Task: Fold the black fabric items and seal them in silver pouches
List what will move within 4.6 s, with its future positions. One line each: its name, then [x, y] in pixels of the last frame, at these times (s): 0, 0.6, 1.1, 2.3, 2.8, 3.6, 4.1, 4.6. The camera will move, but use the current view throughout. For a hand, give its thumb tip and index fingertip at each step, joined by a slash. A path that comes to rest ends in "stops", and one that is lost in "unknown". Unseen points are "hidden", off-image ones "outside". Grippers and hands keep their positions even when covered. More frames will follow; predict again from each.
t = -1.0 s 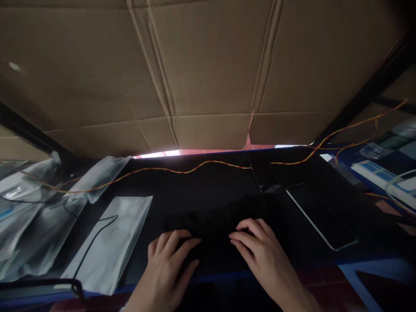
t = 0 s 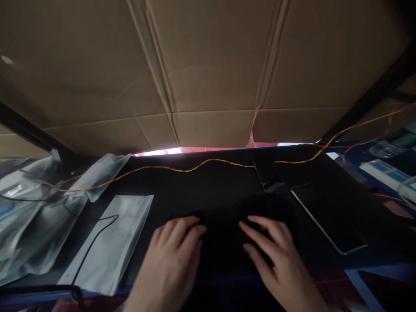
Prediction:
black fabric item: [220, 234] [221, 228] [215, 234] [208, 242] [208, 237] [235, 249] [212, 240] [207, 252]
silver zip pouch with logo: [112, 243] [112, 243] [112, 243] [112, 243] [112, 243] [143, 254] [169, 249] [169, 250]
left hand: [192, 242]/[204, 231] [195, 252]/[206, 232] [186, 250]/[198, 234] [198, 240]/[204, 215] [147, 246]/[148, 220] [167, 250]/[178, 238] [183, 240]/[184, 228] [184, 248]/[187, 232]
right hand: [251, 241]/[242, 222] [264, 221]/[257, 219] [249, 225]/[242, 210] [217, 253]/[204, 233] [268, 242]/[255, 230] [252, 255]/[235, 239] [216, 257]/[198, 245] outside/[190, 248]

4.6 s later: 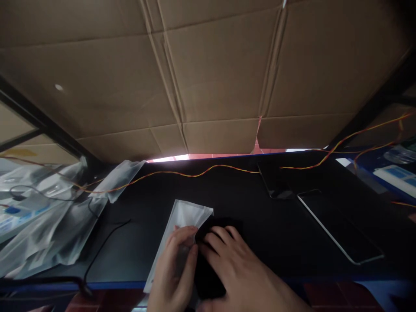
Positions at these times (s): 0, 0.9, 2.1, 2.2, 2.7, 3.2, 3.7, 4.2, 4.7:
black fabric item: [213, 253] [205, 253] [198, 246] [194, 242] [197, 249] [201, 247] [204, 249] stops
silver zip pouch with logo: [179, 247] [182, 251] [185, 243] [183, 240] [190, 249] [197, 245] [202, 247] stops
left hand: [192, 247]/[195, 231] [195, 288]/[193, 222] [213, 303]/[204, 220] [213, 301]/[202, 218] [202, 297]/[200, 223] [214, 307]/[205, 219] outside/[211, 225] [224, 309]/[210, 221] [224, 308]/[210, 221]
right hand: outside/[198, 249] [193, 269]/[183, 251] [189, 262]/[182, 246] [186, 254]/[178, 233] [200, 276]/[195, 254] [202, 266]/[188, 242] [220, 246]/[214, 213] [230, 264]/[227, 233] [234, 267]/[228, 229]

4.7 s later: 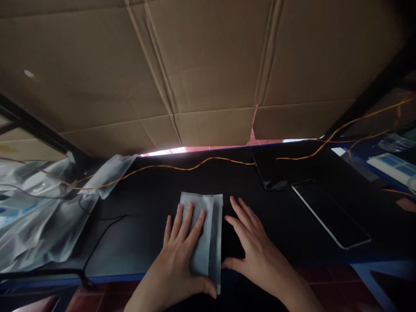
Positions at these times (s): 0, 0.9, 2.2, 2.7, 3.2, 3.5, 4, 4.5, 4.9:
black fabric item: [199, 241] [198, 227] [205, 237] [208, 226] [212, 240] [210, 238] [132, 219] stops
silver zip pouch with logo: [198, 241] [196, 226] [202, 238] [203, 226] [211, 240] [209, 238] [132, 219] stops
left hand: [218, 295]/[203, 214] [203, 267]/[209, 275] [220, 279]/[227, 293] [208, 262]/[221, 271] [200, 268]/[203, 264] [215, 242]/[213, 213] [132, 225]/[137, 206] [214, 230]/[213, 203] [217, 229]/[213, 203]
right hand: [229, 257]/[222, 221] [221, 235]/[215, 206] [224, 227]/[224, 213] [235, 262]/[225, 268] [249, 215]/[240, 214] [248, 220]/[237, 199] [248, 218]/[238, 200] [237, 228]/[233, 202] [236, 227]/[231, 202]

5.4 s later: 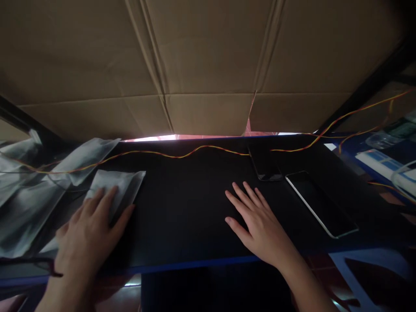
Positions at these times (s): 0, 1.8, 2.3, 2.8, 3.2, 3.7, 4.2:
black fabric item: [104, 210] [193, 239] [180, 254] [223, 214] [224, 208] [237, 195] [227, 221]
silver zip pouch with logo: [104, 210] [194, 238] [183, 249] [122, 225] [141, 229] [106, 216] [106, 216]
left hand: [130, 203]/[118, 187] [203, 220]/[208, 198] [190, 230]/[191, 200] [141, 209]/[139, 192] [177, 239]/[181, 221] [156, 241]/[169, 221] [201, 242]/[207, 242]
right hand: [227, 218]/[224, 192] [224, 281]/[228, 303] [201, 237]/[190, 221] [243, 202]/[241, 194] [215, 215]/[211, 207] [249, 204]/[247, 195] [257, 202]/[260, 192]

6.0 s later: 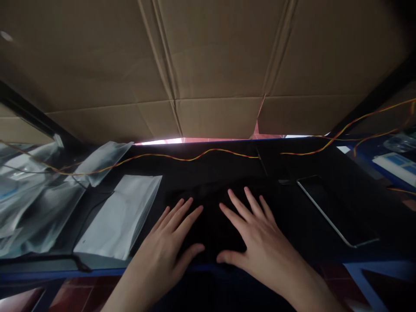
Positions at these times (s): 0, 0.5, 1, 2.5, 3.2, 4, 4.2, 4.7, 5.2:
black fabric item: [218, 221] [211, 225] [215, 220] [220, 221] [215, 224] [220, 217] [220, 219] [226, 219] [215, 222]
left hand: [197, 242]/[200, 209] [181, 210]/[188, 203] [200, 227]/[199, 195] [173, 196]/[179, 197] [172, 251]/[179, 250] [199, 219]/[208, 204] [195, 216]/[205, 206] [181, 230]/[190, 210] [185, 234]/[194, 220]
right hand: [218, 254]/[221, 202] [235, 197]/[227, 182] [221, 244]/[223, 194] [274, 184]/[267, 187] [255, 233]/[250, 234] [231, 211]/[222, 210] [252, 207]/[248, 197] [285, 203]/[291, 206] [242, 218]/[227, 200]

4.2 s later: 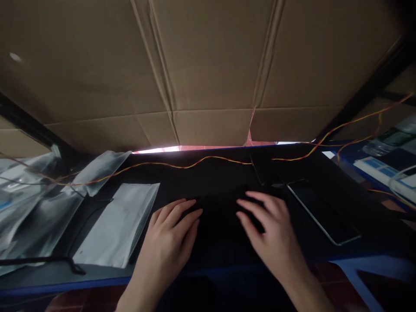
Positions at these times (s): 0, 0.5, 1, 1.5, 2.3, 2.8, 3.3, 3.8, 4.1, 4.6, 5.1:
black fabric item: [218, 224] [223, 223] [212, 226] [218, 225] [208, 221] [214, 230] [217, 239] [232, 226] [216, 237] [215, 241] [207, 238]
silver zip pouch with logo: [120, 224] [120, 224] [120, 224] [120, 224] [120, 224] [120, 224] [144, 230] [171, 237] [179, 239] [182, 241] [187, 238]
left hand: [194, 221]/[204, 212] [180, 235]/[189, 216] [184, 240]/[193, 225] [183, 247]/[191, 224] [183, 241]/[190, 225] [206, 255]/[215, 244] unknown
right hand: [247, 211]/[243, 202] [277, 207]/[283, 210] [237, 221]/[223, 205] [257, 210]/[260, 198] [216, 232]/[201, 228] [218, 268]/[215, 244] [207, 293]/[198, 238] [241, 234]/[228, 213] [230, 243]/[206, 233] [209, 242]/[199, 231] [201, 258]/[183, 231]

